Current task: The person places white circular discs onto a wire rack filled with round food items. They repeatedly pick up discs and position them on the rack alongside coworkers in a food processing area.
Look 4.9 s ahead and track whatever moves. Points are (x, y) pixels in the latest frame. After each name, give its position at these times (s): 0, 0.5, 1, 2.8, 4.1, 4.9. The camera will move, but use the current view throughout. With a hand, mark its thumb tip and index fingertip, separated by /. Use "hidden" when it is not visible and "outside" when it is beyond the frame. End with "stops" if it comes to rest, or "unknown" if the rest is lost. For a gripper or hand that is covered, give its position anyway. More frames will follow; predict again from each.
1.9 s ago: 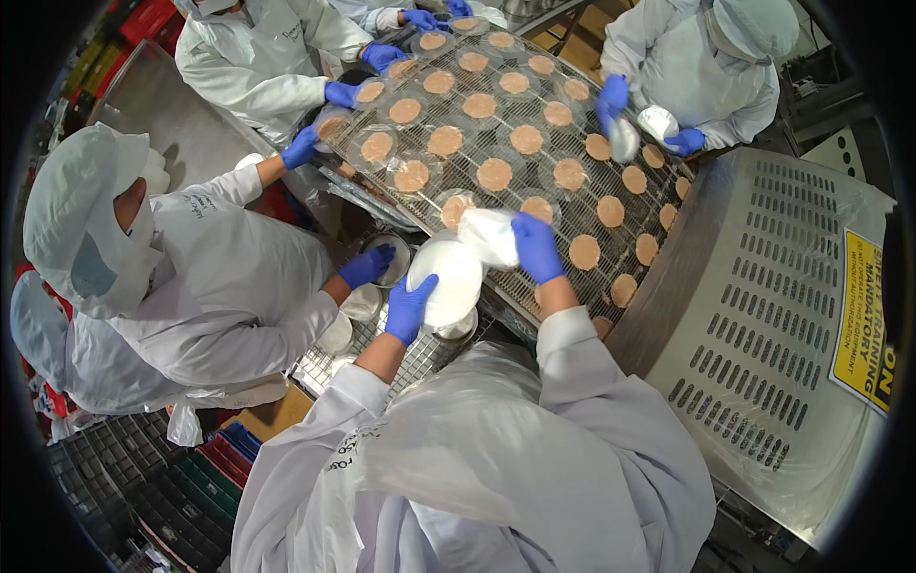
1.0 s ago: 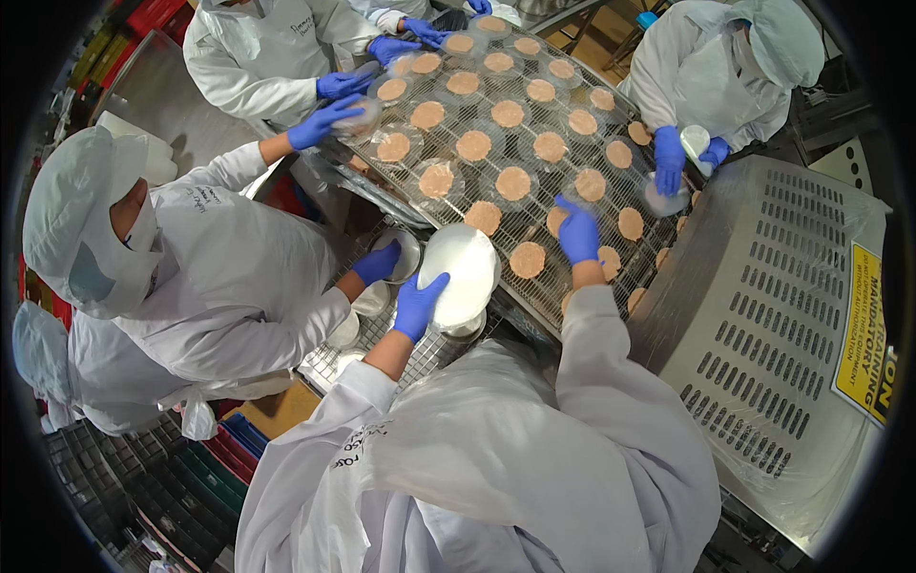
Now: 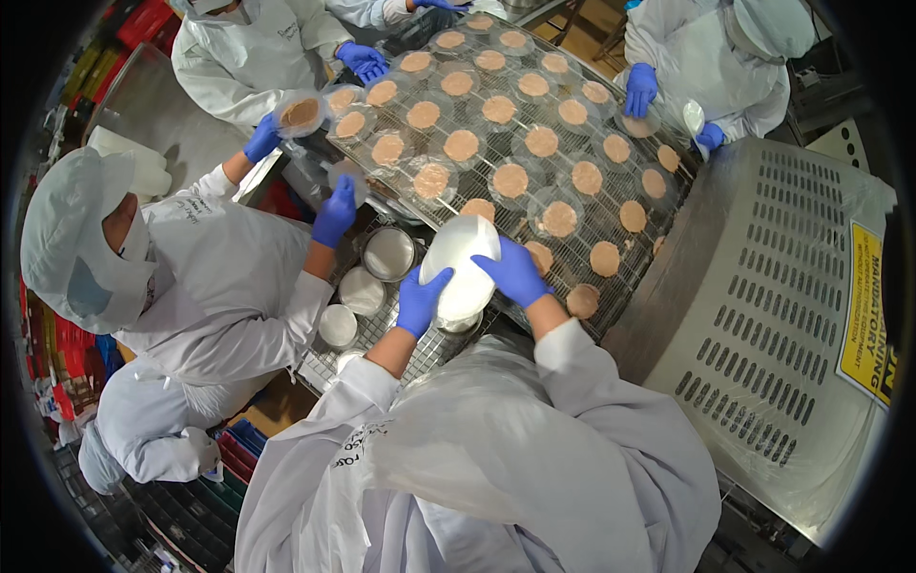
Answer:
stack of white round sheets: (461, 266) (457, 284) (453, 289) (433, 248) (447, 272) (458, 283)
translucent round sheet: hidden (626, 202) (632, 228) hidden hidden hidden
left hand: (449, 274)/(442, 266) (446, 284)/(440, 277) (443, 288)/(436, 279) (424, 249)/(418, 247) (437, 272)/(429, 267) (445, 290)/(439, 280)
right hand: (495, 246)/(494, 239) (616, 199)/(620, 194) (654, 215)/(655, 211) (577, 162)/(579, 154) (605, 209)/(610, 193) (642, 222)/(649, 208)

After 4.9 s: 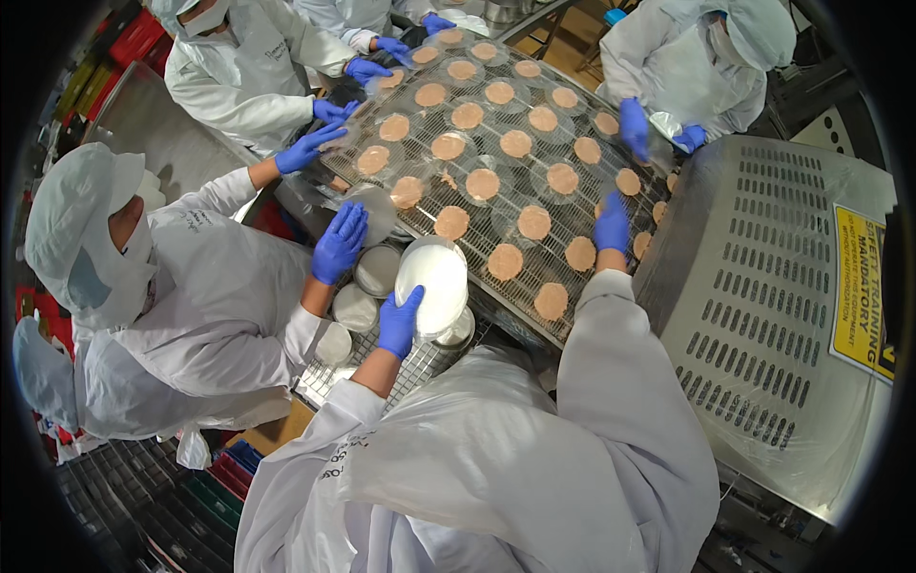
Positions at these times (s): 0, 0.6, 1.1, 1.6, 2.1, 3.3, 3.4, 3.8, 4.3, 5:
stack of white round sheets: (432, 285) (394, 304) (362, 314) (383, 320) (440, 326) (503, 307) (493, 311) (467, 310) (466, 307) (460, 342)
translucent round sheet: hidden (432, 255) (421, 228) hidden hidden hidden hidden hidden hidden hidden
translucent white round sheet: hidden hidden hidden hidden hidden (576, 179) (567, 167) (536, 153) (525, 218) hidden
left hand: (421, 292)/(416, 285) (380, 309)/(382, 301) (354, 315)/(363, 309) (372, 323)/(375, 315) (430, 325)/(425, 315) (496, 319)/(482, 310) (487, 322)/(470, 316) (462, 322)/(451, 317) (458, 319)/(448, 312) (450, 357)/(439, 344)
right hand: (600, 211)/(605, 197) (445, 247)/(443, 234) (491, 296)/(481, 280) (408, 240)/(402, 229) (471, 320)/(475, 309) (574, 190)/(572, 184) (601, 172)/(602, 160) (539, 166)/(530, 145) (538, 224)/(527, 220) (476, 305)/(477, 298)

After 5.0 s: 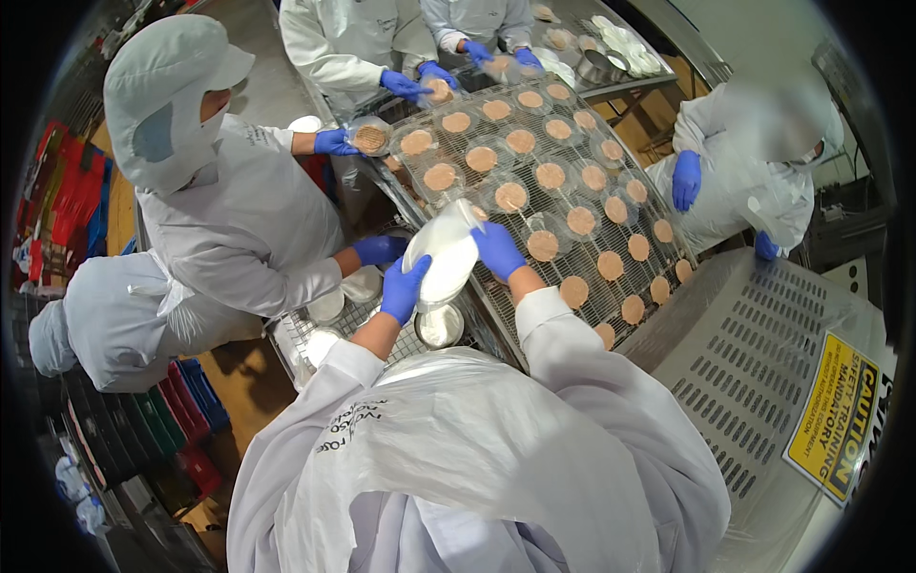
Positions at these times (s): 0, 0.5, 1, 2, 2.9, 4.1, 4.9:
stack of white round sheets: (442, 258) (407, 273) (414, 277) (414, 258) (433, 262) (437, 287) (439, 289)
left hand: (429, 259)/(424, 251) (396, 276)/(393, 272) (403, 278)/(400, 273) (409, 262)/(417, 258) (421, 265)/(416, 261) (423, 288)/(420, 280) (427, 293)/(423, 285)
right hand: (469, 231)/(472, 232) (495, 283)/(492, 280) (561, 233)/(563, 227) (484, 240)/(475, 229) (519, 223)/(518, 227) (582, 234)/(585, 232) (509, 256)/(509, 249)

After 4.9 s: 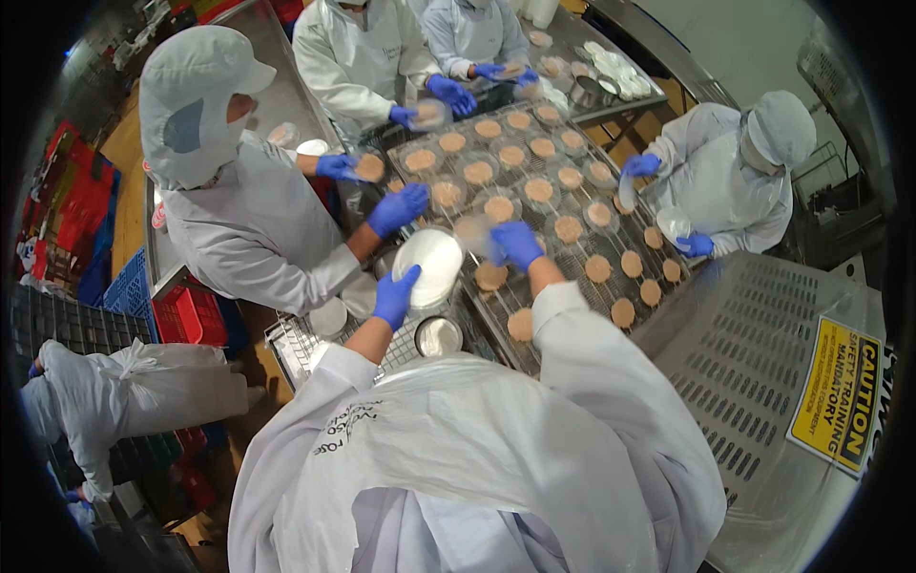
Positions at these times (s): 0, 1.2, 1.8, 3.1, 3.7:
stack of white round sheets: (428, 266) (429, 286) (434, 270) (404, 274) (451, 254)
left hand: (417, 268)/(413, 265) (418, 286)/(418, 282) (428, 268)/(424, 266) (394, 275)/(390, 273) (446, 256)/(441, 254)
right hand: (491, 241)/(491, 236) (509, 249)/(515, 254) (522, 263)/(525, 257) (534, 213)/(538, 213) (469, 228)/(473, 230)

